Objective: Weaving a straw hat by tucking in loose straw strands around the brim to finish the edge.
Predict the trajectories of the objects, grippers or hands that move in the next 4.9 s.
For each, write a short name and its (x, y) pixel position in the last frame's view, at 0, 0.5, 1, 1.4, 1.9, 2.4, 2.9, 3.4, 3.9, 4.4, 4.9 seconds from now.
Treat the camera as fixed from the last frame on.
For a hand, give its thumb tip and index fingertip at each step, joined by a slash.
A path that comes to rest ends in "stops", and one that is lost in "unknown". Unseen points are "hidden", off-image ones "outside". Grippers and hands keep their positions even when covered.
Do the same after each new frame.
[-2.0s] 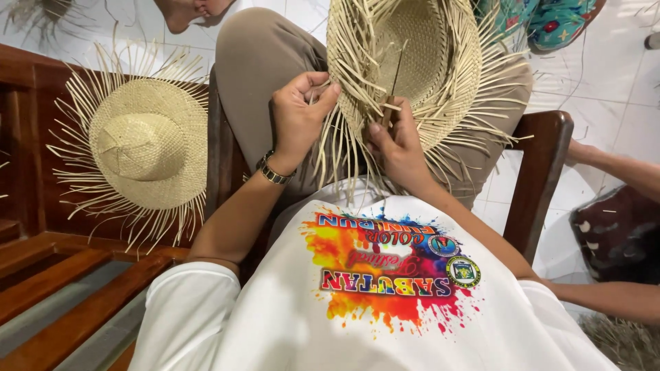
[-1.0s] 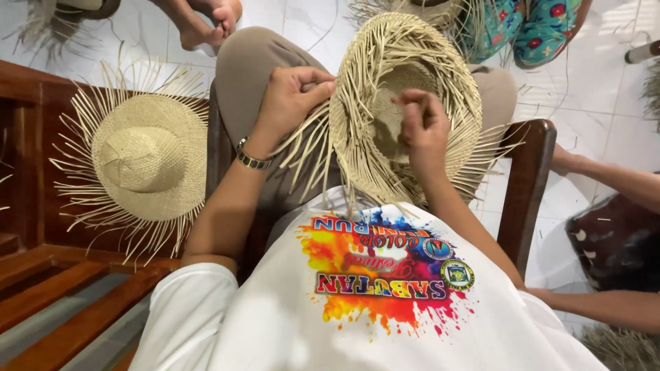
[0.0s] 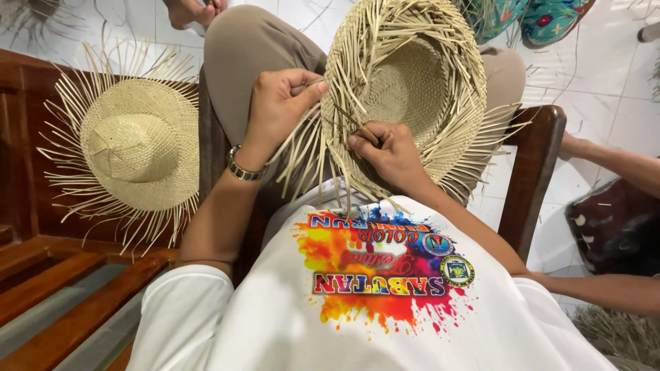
thin metal weaving tool: (356, 124) (362, 120) (367, 124) (384, 99) (343, 118) (347, 115) (346, 115) (345, 115) (345, 115) stops
left hand: (321, 87)/(324, 83) (322, 84)/(329, 86) (332, 103)/(326, 105) (326, 104)/(318, 112) (321, 100)/(316, 109) (324, 98)/(318, 105) stops
right hand: (355, 141)/(360, 152) (353, 136)/(373, 154) (355, 134)/(383, 150) (375, 127)/(381, 90) (363, 147)/(353, 121) (365, 148)/(353, 121) (365, 146)/(352, 121) (363, 144)/(353, 121) (363, 145)/(354, 120) (362, 143)/(353, 119) (359, 139)/(352, 116)

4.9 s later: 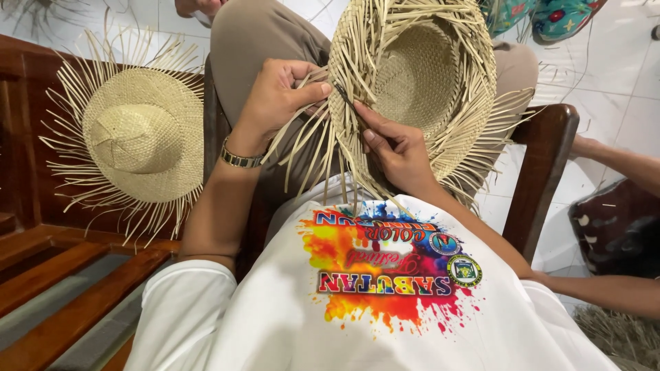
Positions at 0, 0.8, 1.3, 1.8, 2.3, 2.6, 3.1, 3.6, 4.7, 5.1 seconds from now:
left hand: (334, 86)/(323, 95) (332, 81)/(332, 88) (331, 80)/(331, 92) (307, 62)/(331, 65) (313, 69)/(315, 67) (318, 71)/(320, 71) (320, 70)/(322, 69) (322, 69)/(323, 67) (314, 85)/(296, 73) (314, 98)/(324, 95)
right hand: (364, 132)/(357, 107) (361, 131)/(354, 102) (356, 124)/(351, 96) (358, 118)/(363, 114) (353, 116)/(358, 115) (357, 116)/(356, 116) (354, 116)/(355, 115) (355, 116)/(355, 117) (357, 112)/(360, 118) (365, 110)/(364, 110)

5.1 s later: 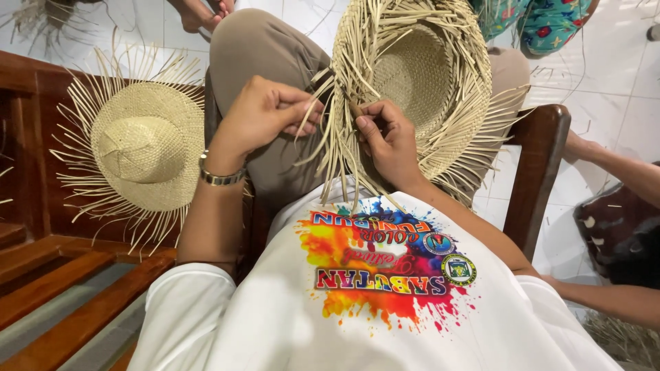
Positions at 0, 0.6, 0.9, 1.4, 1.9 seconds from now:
thin metal weaving tool: (353, 105) (344, 108) (344, 110) (357, 121) (363, 126)
left hand: (312, 105)/(322, 103) (315, 91)/(325, 85) (328, 90)/(326, 80) (331, 80)/(333, 78) (330, 85)/(325, 72)
right hand: (361, 116)/(361, 116) (349, 120)/(355, 122) (348, 125)/(354, 122) (369, 130)/(359, 111) (385, 156)/(372, 132)

